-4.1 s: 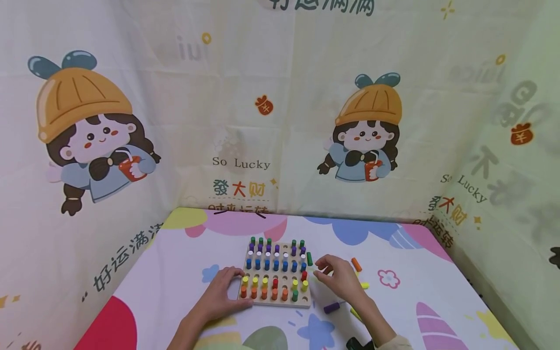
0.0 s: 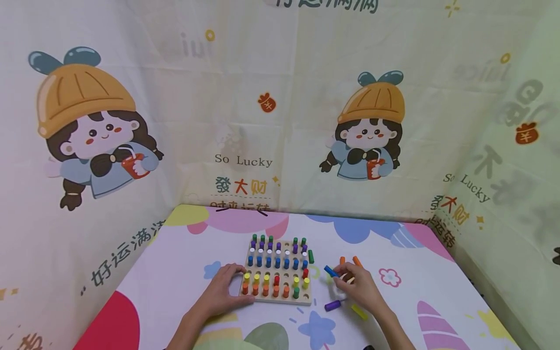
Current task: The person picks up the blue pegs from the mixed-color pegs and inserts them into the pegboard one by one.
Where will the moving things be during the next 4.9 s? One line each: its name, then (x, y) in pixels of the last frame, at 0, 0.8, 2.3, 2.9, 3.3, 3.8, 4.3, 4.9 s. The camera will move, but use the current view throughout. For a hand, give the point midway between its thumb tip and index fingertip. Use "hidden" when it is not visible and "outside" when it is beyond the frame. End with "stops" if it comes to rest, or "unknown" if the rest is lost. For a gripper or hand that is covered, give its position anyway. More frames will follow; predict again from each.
blue peg: (331, 271) (318, 264) (287, 262) (277, 259) (270, 260) (264, 264) (257, 266) (254, 269)
right hand: (335, 280) (322, 273) (290, 270) (279, 268) (272, 268) (266, 271) (260, 273) (256, 273)

